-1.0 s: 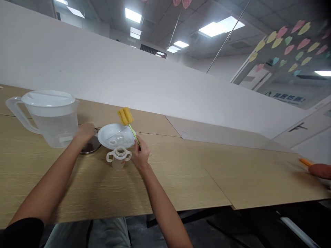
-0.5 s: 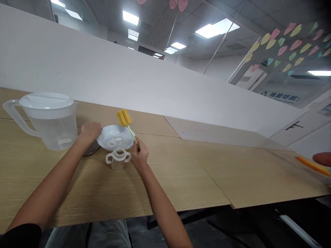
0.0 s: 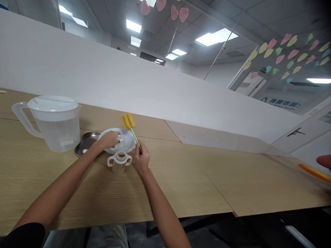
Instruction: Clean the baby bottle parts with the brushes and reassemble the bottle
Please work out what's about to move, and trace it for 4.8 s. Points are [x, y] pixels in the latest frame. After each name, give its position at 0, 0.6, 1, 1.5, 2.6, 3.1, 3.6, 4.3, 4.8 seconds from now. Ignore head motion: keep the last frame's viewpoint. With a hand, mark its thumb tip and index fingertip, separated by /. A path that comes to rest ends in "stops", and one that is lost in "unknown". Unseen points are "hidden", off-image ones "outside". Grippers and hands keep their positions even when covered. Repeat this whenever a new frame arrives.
yellow sponge brush with green handle: [131, 129] [132, 131] [132, 133] [128, 136] [134, 134] [133, 134] [141, 146] [142, 151] [143, 155]
clear dome bottle cap: [123, 131] [122, 116] [131, 123] [125, 126] [130, 124] [130, 125] [144, 146] [146, 153] [148, 154]
left hand: [119, 141]/[121, 135] [123, 117]/[119, 112] [130, 128]/[125, 118] [126, 132]/[125, 116] [130, 131]/[133, 115] [131, 131]/[134, 116] [144, 152]/[150, 136] [143, 158]/[154, 148] [145, 159]/[157, 149]

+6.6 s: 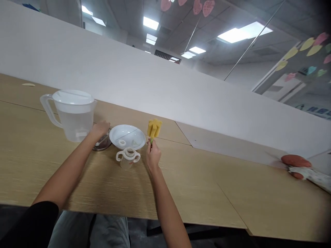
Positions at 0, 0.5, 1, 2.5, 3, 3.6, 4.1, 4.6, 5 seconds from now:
yellow sponge brush with green handle: [153, 136] [151, 135] [152, 135] [150, 136] [149, 136] [148, 134] [154, 130] [146, 129] [150, 131]
clear silicone bottle nipple: hidden hidden hidden [146, 123] [146, 119] [143, 122] [141, 119] [137, 119] [137, 117]
left hand: [108, 129]/[108, 129] [106, 129]/[108, 126] [133, 144]/[137, 141] [144, 129]/[145, 101] [145, 126]/[141, 100] [143, 123]/[143, 107] [140, 123]/[141, 107] [136, 122]/[138, 108] [135, 122]/[136, 107]

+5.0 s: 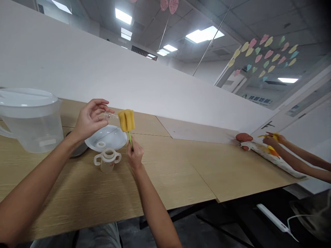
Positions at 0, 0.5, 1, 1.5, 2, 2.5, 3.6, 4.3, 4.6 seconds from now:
yellow sponge brush with green handle: [128, 129] [129, 133] [129, 129] [126, 130] [124, 127] [123, 129] [123, 129] [128, 124] [134, 125]
clear silicone bottle nipple: [110, 116] [112, 115] [121, 117] [121, 117] [110, 111] [112, 116] [111, 117] [107, 113] [108, 114]
left hand: [109, 122]/[108, 105] [113, 119]/[110, 102] [123, 124]/[120, 110] [123, 126]/[118, 113] [109, 114]/[111, 107] [112, 118]/[116, 114] [112, 118]/[113, 118] [108, 115]/[108, 108] [111, 117]/[109, 110]
right hand: [130, 143]/[129, 134] [130, 145]/[129, 137] [127, 143]/[125, 135] [125, 143]/[123, 137] [126, 141]/[125, 135] [124, 141]/[122, 140] [124, 142]/[120, 145] [132, 134]/[121, 140] [135, 132]/[129, 137]

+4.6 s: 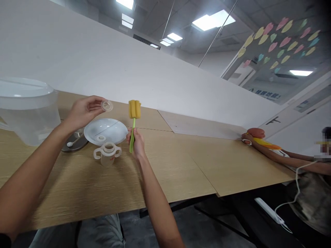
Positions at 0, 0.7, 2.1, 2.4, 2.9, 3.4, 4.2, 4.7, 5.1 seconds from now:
yellow sponge brush with green handle: [134, 118] [150, 129] [142, 128] [146, 127] [143, 126] [132, 122] [123, 129] [121, 132] [119, 132]
clear silicone bottle nipple: [107, 106] [115, 125] [127, 133] [114, 114] [107, 109] [111, 104] [116, 113] [114, 118] [111, 121]
left hand: [109, 110]/[108, 102] [116, 127]/[117, 122] [123, 135]/[125, 132] [110, 111]/[113, 114] [106, 110]/[111, 111] [108, 105]/[109, 100] [112, 114]/[117, 111] [113, 118]/[118, 116] [111, 121]/[114, 119]
right hand: [135, 126]/[129, 131] [137, 126]/[136, 126] [138, 127]/[138, 129] [142, 127]/[143, 127] [138, 127]/[138, 129] [130, 131]/[125, 131] [124, 136]/[121, 143] [121, 138]/[121, 145] [121, 139]/[120, 145]

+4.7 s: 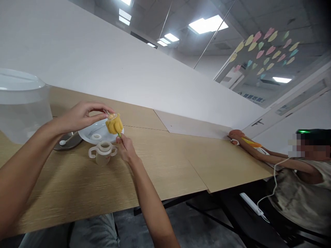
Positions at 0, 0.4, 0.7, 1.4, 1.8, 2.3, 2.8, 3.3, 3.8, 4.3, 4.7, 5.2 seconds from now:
yellow sponge brush with green handle: [117, 130] [115, 131] [115, 130] [113, 131] [116, 130] [116, 133] [117, 133] [119, 133] [120, 134] [120, 129] [123, 124] [130, 124]
clear silicone bottle nipple: [111, 116] [108, 119] [106, 120] [103, 122] [106, 122] [106, 124] [109, 123] [113, 119] [115, 117] [117, 111] [111, 104] [115, 113]
left hand: [110, 116]/[114, 114] [107, 119]/[111, 117] [106, 120]/[111, 118] [106, 123]/[98, 126] [106, 123]/[109, 121] [106, 126]/[106, 120] [108, 125]/[110, 120] [110, 121]/[113, 113] [113, 118]/[114, 111] [116, 113]/[116, 108] [112, 109]/[112, 100] [114, 116]/[117, 99]
right hand: [117, 137]/[117, 143] [117, 138]/[116, 144] [119, 138]/[118, 140] [119, 138]/[118, 140] [121, 137]/[120, 138] [118, 139]/[118, 140] [117, 138]/[119, 145] [118, 141]/[122, 150] [117, 140]/[123, 150] [115, 133]/[119, 145] [119, 129]/[119, 139] [128, 126]/[120, 139]

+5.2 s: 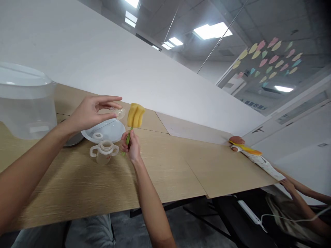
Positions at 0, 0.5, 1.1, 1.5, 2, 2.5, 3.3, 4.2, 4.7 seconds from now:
yellow sponge brush with green handle: [133, 125] [124, 126] [124, 125] [130, 124] [137, 124] [145, 126] [150, 128] [133, 125] [133, 126]
clear silicone bottle nipple: [119, 112] [120, 110] [118, 107] [118, 109] [119, 111] [124, 116] [127, 124] [120, 118] [79, 115]
left hand: [119, 115]/[122, 99] [119, 112]/[121, 103] [117, 109]/[119, 101] [119, 110]/[120, 105] [118, 112]/[118, 107] [121, 116]/[124, 109] [124, 120]/[130, 116] [123, 124]/[123, 115] [75, 121]/[79, 116]
right hand: [131, 127]/[123, 139] [124, 129]/[120, 141] [125, 129]/[120, 141] [130, 130]/[126, 139] [135, 130]/[128, 134] [134, 126]/[127, 126] [136, 127]/[129, 129] [134, 129]/[125, 132] [134, 130]/[127, 138]

